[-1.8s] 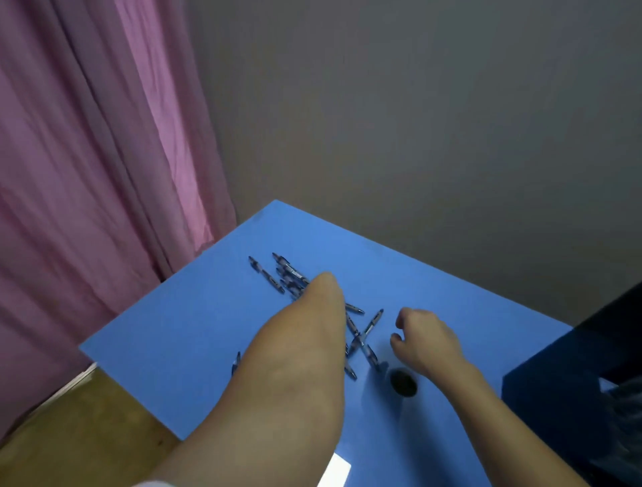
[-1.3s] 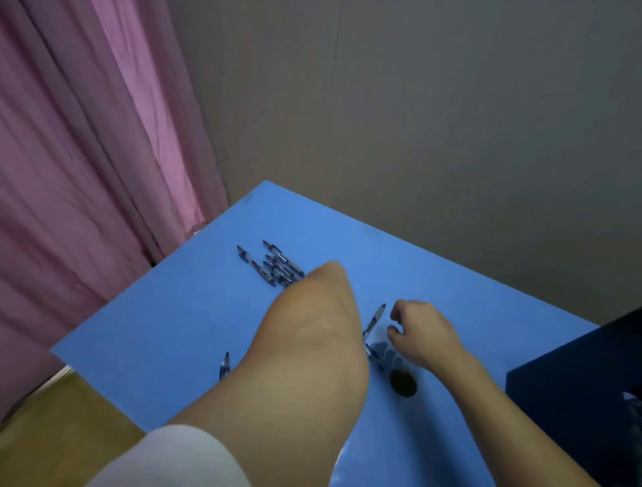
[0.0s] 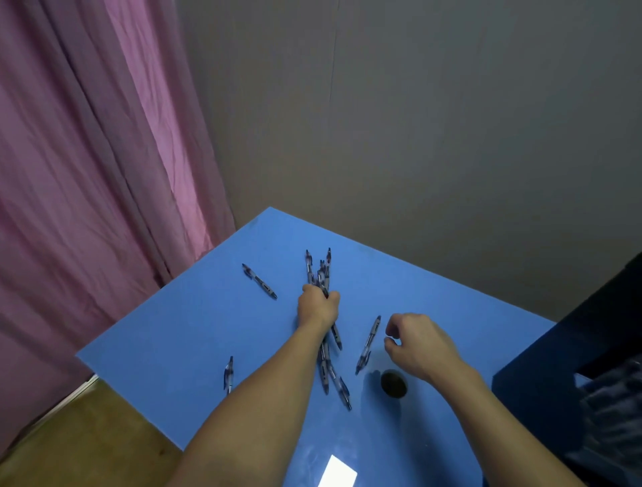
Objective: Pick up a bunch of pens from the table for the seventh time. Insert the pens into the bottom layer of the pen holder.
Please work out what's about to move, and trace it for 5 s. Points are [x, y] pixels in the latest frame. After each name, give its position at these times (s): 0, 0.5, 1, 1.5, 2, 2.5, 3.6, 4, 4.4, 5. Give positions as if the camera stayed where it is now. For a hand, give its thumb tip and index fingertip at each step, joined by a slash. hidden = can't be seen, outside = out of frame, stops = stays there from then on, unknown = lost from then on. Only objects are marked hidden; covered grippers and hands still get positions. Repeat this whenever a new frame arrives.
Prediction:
bunch of black gel pens: [321, 286] [328, 280] [424, 376] outside outside outside outside outside outside outside
black gel pen: hidden hidden hidden hidden [568, 485] [510, 439] [536, 461] outside outside outside
left hand: [331, 292]/[318, 297] [337, 280]/[334, 285] [442, 368]/[447, 365] outside outside [512, 484]/outside outside outside outside outside
right hand: [390, 335]/[391, 332] [404, 350]/[402, 349] [528, 448]/[518, 441] outside outside outside outside outside outside outside

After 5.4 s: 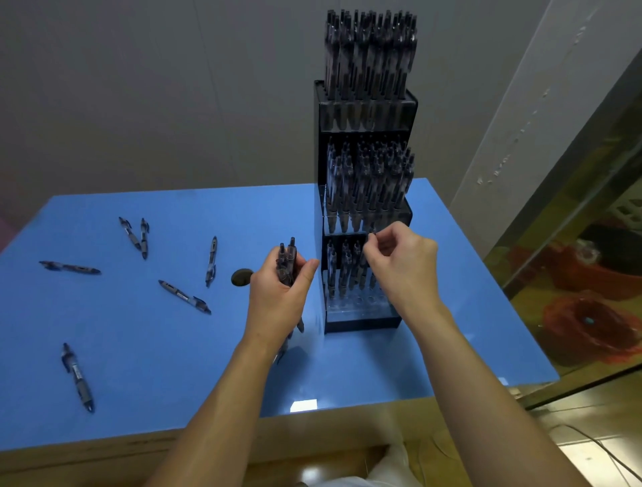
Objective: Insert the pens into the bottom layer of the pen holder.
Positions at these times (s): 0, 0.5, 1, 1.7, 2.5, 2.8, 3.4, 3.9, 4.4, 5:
bunch of black gel pens: [287, 273] [286, 271] [305, 274] [293, 269] [278, 269] [274, 266] [278, 242] [243, 202] [261, 236] [265, 244]
black gel pen: hidden hidden [313, 256] [353, 212] [374, 261] [370, 272] hidden hidden hidden hidden
black gel pen: hidden hidden hidden hidden hidden hidden [302, 283] [313, 283] [393, 262] [400, 254]
left hand: [313, 259]/[301, 271] [313, 258]/[301, 269] [329, 264]/[323, 265] [320, 257]/[315, 264] [299, 244]/[297, 256] [296, 241]/[293, 252] [286, 180]/[283, 196] [244, 135]/[243, 157] [268, 182]/[267, 194] [275, 195]/[276, 206]
right hand: [373, 235]/[375, 244] [363, 263]/[370, 275] [312, 255]/[316, 246] [377, 192]/[387, 196] [373, 246]/[381, 254] [368, 259]/[377, 271] [294, 316]/[299, 290] [326, 301]/[311, 283] [392, 258]/[394, 259] [397, 250]/[400, 242]

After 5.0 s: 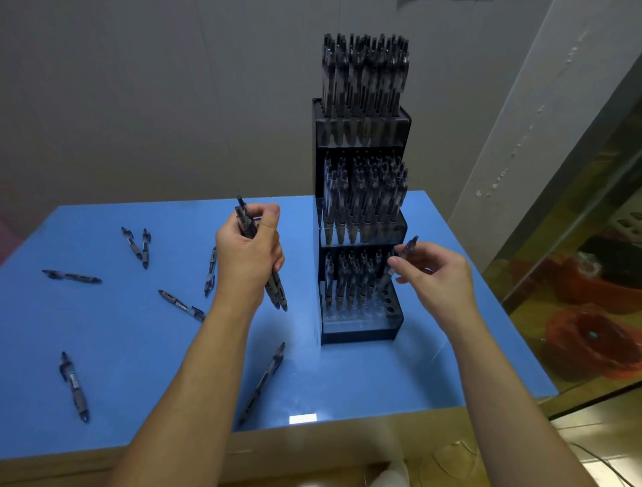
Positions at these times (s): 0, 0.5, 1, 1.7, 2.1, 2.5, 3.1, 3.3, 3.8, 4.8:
bunch of black gel pens: [262, 255] [268, 262] [271, 267] [287, 259] [309, 263] [311, 258] [309, 259] [312, 260] [305, 269] [325, 282]
black gel pen: [395, 266] [388, 276] [380, 283] hidden hidden hidden hidden hidden hidden hidden
black gel pen: hidden hidden hidden hidden [312, 251] [329, 248] [412, 262] [408, 262] [391, 282] hidden
left hand: [273, 207]/[273, 218] [281, 216]/[282, 227] [286, 223]/[285, 233] [313, 236]/[311, 237] [333, 262]/[334, 253] [341, 256]/[331, 252] [330, 250]/[328, 246] [332, 249]/[332, 246] [323, 257]/[324, 252] [340, 283]/[340, 263]
right hand: [392, 261]/[395, 253] [376, 261]/[394, 274] [373, 271]/[395, 286] [331, 257]/[342, 257] [305, 261]/[310, 251] [338, 234]/[344, 231] [418, 237]/[425, 242] [413, 242]/[421, 249] [388, 272]/[399, 280] [317, 262]/[326, 265]

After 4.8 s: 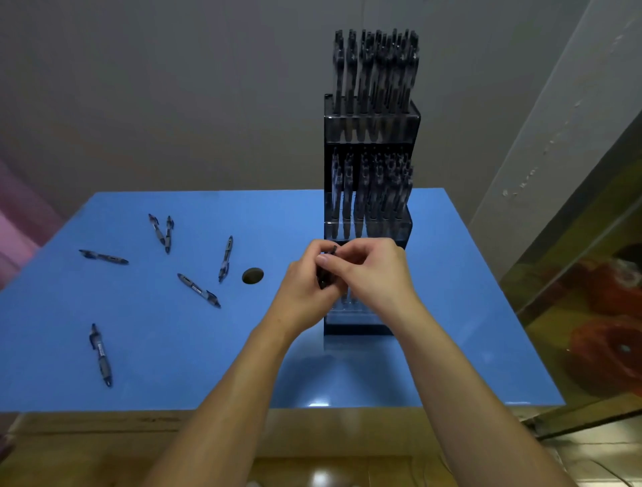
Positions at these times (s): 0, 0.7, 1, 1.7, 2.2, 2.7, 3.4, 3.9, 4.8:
bunch of black gel pens: [325, 275] [282, 265] [283, 261] [285, 260] [297, 254] [310, 257] [290, 274] [274, 287] hidden
black gel pen: [326, 269] [359, 235] [347, 269] [332, 287] hidden hidden hidden hidden hidden
black gel pen: hidden hidden hidden hidden hidden [317, 255] [369, 252] [348, 267] hidden
left hand: [340, 277]/[341, 257] [296, 260]/[300, 250] [297, 252]/[301, 242] [302, 255]/[304, 238] [306, 264]/[323, 240] [309, 266]/[334, 251] [285, 250]/[279, 260] [278, 241]/[267, 256] [303, 194]/[301, 222]
right hand: [317, 255]/[326, 259] [377, 217]/[380, 215] [355, 251]/[357, 254] [333, 271]/[343, 288] [308, 259]/[303, 251] [325, 250]/[324, 249] [380, 230]/[375, 229] [358, 245]/[356, 247] [303, 262]/[313, 252]

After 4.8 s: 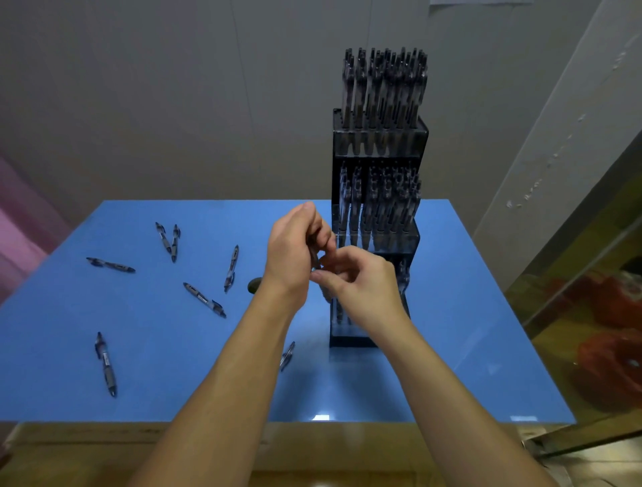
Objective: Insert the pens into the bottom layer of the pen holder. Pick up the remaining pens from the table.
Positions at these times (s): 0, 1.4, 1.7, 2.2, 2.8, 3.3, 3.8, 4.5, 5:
black gel pen: [316, 263] [372, 282] [369, 290] [369, 292] hidden hidden hidden hidden hidden
black gel pen: [110, 265] [110, 265] [110, 265] [110, 265] [110, 265] [110, 265] [83, 257] hidden hidden
pair of black gel pens: [170, 241] [170, 241] [170, 241] [170, 241] [170, 241] [170, 241] [170, 241] [176, 225] hidden
second bunch of black gel pens: hidden hidden hidden hidden hidden hidden hidden [176, 227] [214, 242]
left hand: [312, 208]/[310, 235] [294, 274]/[292, 279] [292, 274]/[289, 280] [283, 284]/[279, 289] [266, 285]/[263, 291] [128, 310]/[117, 313] [106, 263]/[91, 272] [173, 237]/[165, 238] [205, 253]/[206, 248]
right hand: [312, 274]/[322, 264] [366, 277]/[374, 296] [367, 287]/[376, 307] [365, 291]/[374, 305] [331, 305]/[344, 309] [225, 291]/[234, 271] [194, 255]/[204, 241] [231, 234]/[241, 224] [238, 230]/[247, 220]

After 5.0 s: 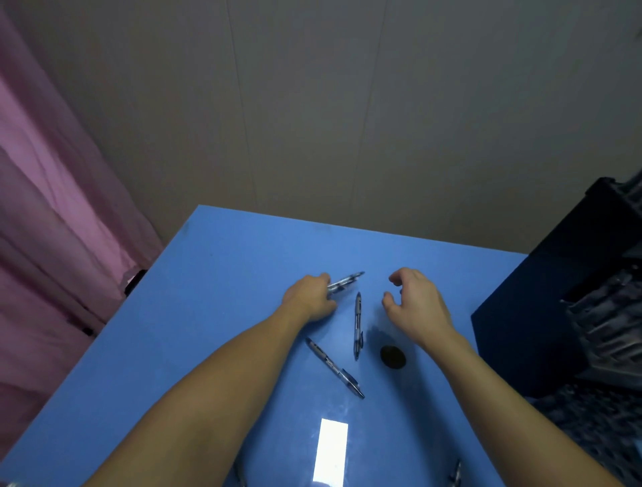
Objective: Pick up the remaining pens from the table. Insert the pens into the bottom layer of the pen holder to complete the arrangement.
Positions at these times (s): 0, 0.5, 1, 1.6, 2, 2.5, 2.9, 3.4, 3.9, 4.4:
second bunch of black gel pens: [336, 286] [360, 321] [341, 345] [325, 343] [217, 407] [230, 419] [302, 390] outside [474, 421] outside
left hand: [327, 299]/[325, 291] [344, 328]/[342, 317] [318, 350]/[319, 339] [311, 368]/[301, 354] [216, 434]/[210, 460] [248, 433]/[228, 455] [295, 425]/[286, 428] outside [472, 456]/[473, 458] outside
right hand: [388, 290]/[394, 275] [412, 301]/[417, 286] [405, 311]/[409, 296] [435, 355]/[432, 335] [406, 415]/[398, 389] [360, 409]/[355, 383] [400, 387]/[394, 365] [476, 380]/[470, 357] [545, 398]/[533, 375] outside

